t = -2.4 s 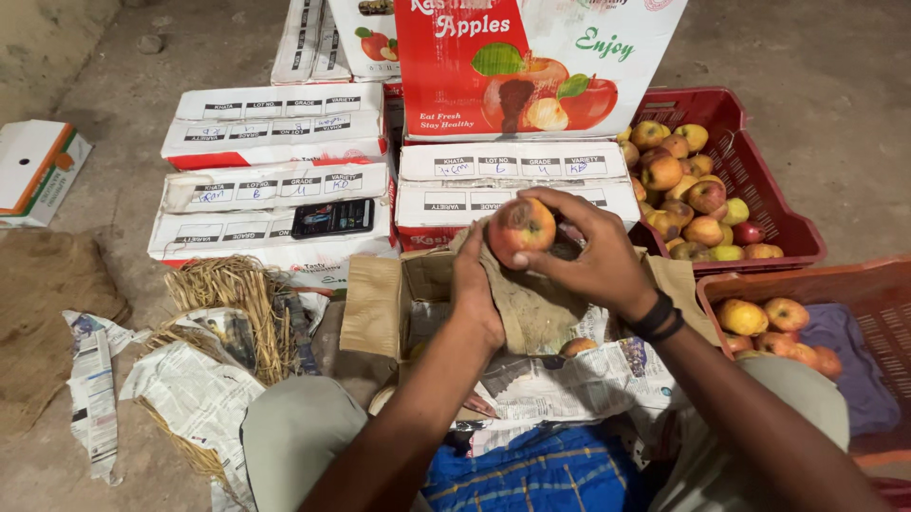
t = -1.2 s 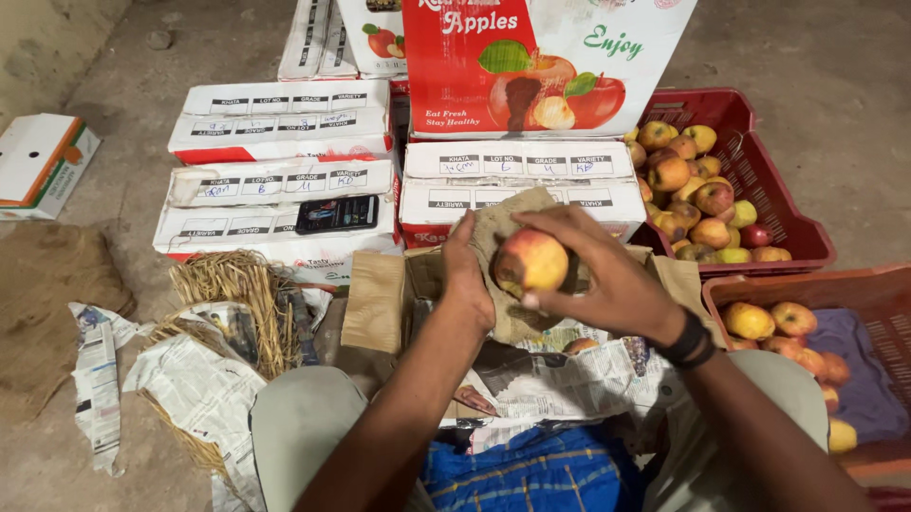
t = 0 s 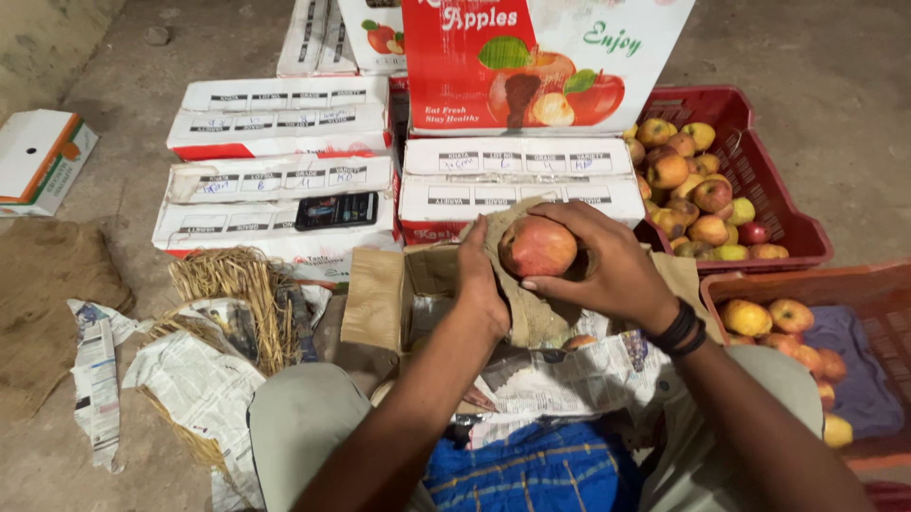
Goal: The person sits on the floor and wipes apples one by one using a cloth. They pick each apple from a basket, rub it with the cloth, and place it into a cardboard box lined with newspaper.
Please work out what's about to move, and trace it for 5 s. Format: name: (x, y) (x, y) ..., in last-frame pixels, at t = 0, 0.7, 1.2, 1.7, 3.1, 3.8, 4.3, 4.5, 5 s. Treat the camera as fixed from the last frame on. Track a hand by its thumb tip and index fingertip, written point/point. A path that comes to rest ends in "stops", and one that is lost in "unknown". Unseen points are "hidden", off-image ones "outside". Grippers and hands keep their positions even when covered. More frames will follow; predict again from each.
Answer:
beige wiping cloth: (530, 292) (527, 292) (531, 299) (527, 289) (474, 225) (477, 234) (502, 255) (506, 262) (501, 273)
red-yellow apple with dark blemish: (538, 247) (534, 256) (541, 263) (537, 249) (784, 320) stops
large red-yellow apple: (579, 344) (579, 344) (579, 344) (579, 344) hidden (552, 336) (522, 213) (507, 234) (503, 243)
left hand: (482, 218)/(525, 223) (478, 224)/(519, 237) (488, 221)/(532, 229) (473, 217)/(518, 215) (405, 194)/(455, 179) (415, 185)/(463, 181) (447, 206)/(483, 193) (453, 209)/(487, 203) (443, 231)/(470, 218)
right hand: (528, 288)/(537, 212) (534, 303)/(527, 216) (540, 304)/(531, 225) (533, 283)/(549, 207) (522, 362)/(518, 362) (542, 346)/(541, 341) (541, 243)/(540, 167) (508, 275)/(522, 196) (510, 278)/(522, 212)

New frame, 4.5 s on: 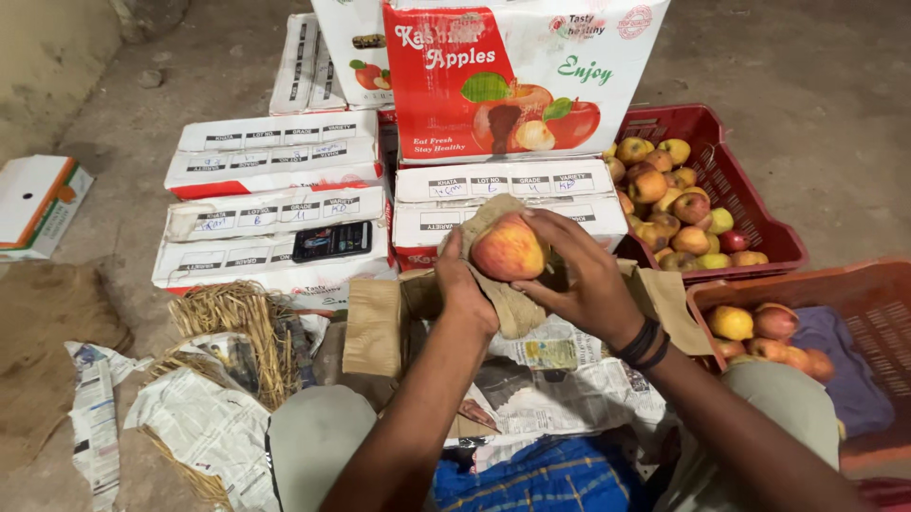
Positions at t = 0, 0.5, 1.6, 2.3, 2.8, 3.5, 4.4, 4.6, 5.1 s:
beige wiping cloth: (505, 273) (501, 284) (516, 296) (513, 281) (509, 267) (512, 264) (503, 260) (513, 263) (504, 261)
large red-yellow apple: (510, 247) (505, 255) (523, 268) (522, 257) (517, 259) (515, 256) (528, 248) (523, 262) (511, 247)
left hand: (454, 226)/(485, 218) (444, 247)/(470, 234) (464, 240)/(493, 248) (458, 237)/(487, 237) (456, 217)/(481, 211) (453, 226)/(489, 223) (451, 229)/(487, 216) (457, 224)/(494, 219) (449, 229)/(487, 223)
right hand: (511, 286)/(521, 212) (512, 287)/(520, 227) (528, 280)/(512, 229) (527, 301)/(524, 214) (531, 255)/(518, 224) (525, 270)/(516, 216) (510, 277)/(525, 206) (520, 281)/(517, 216) (515, 264)/(525, 200)

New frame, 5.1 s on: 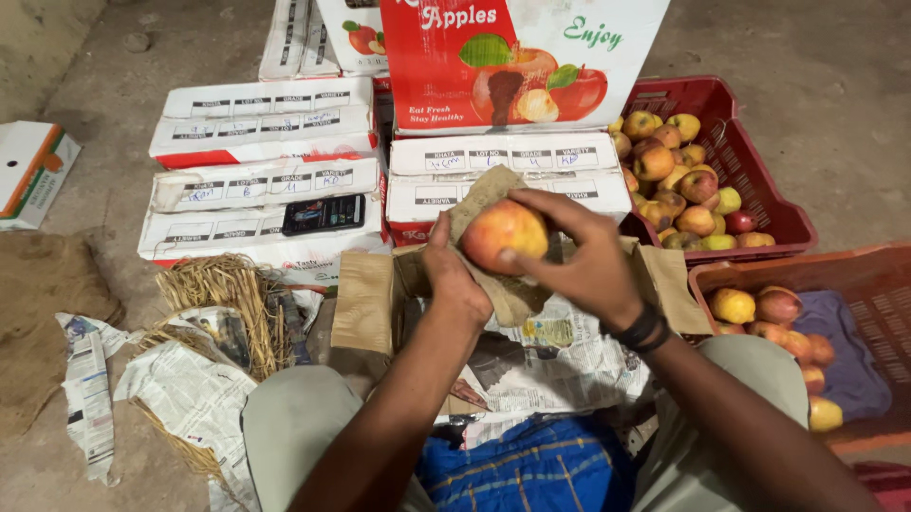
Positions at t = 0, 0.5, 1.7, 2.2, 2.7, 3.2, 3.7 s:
beige wiping cloth: (501, 250) (512, 254) (507, 252) (523, 261) (524, 267) (521, 273) (517, 271)
large red-yellow apple: (504, 238) (530, 190) (528, 228) (528, 222) (525, 255) (523, 260) (527, 224)
left hand: (443, 216)/(483, 211) (452, 207)/(491, 194) (448, 215)/(489, 204) (462, 204)/(515, 203) (473, 205)/(510, 219) (471, 214)/(510, 224) (465, 214)/(507, 210)
right hand: (509, 256)/(522, 186) (523, 233)/(553, 154) (523, 266)/(529, 187) (555, 220)/(547, 176) (529, 271)/(518, 211) (521, 272)/(519, 217) (516, 267)/(530, 183)

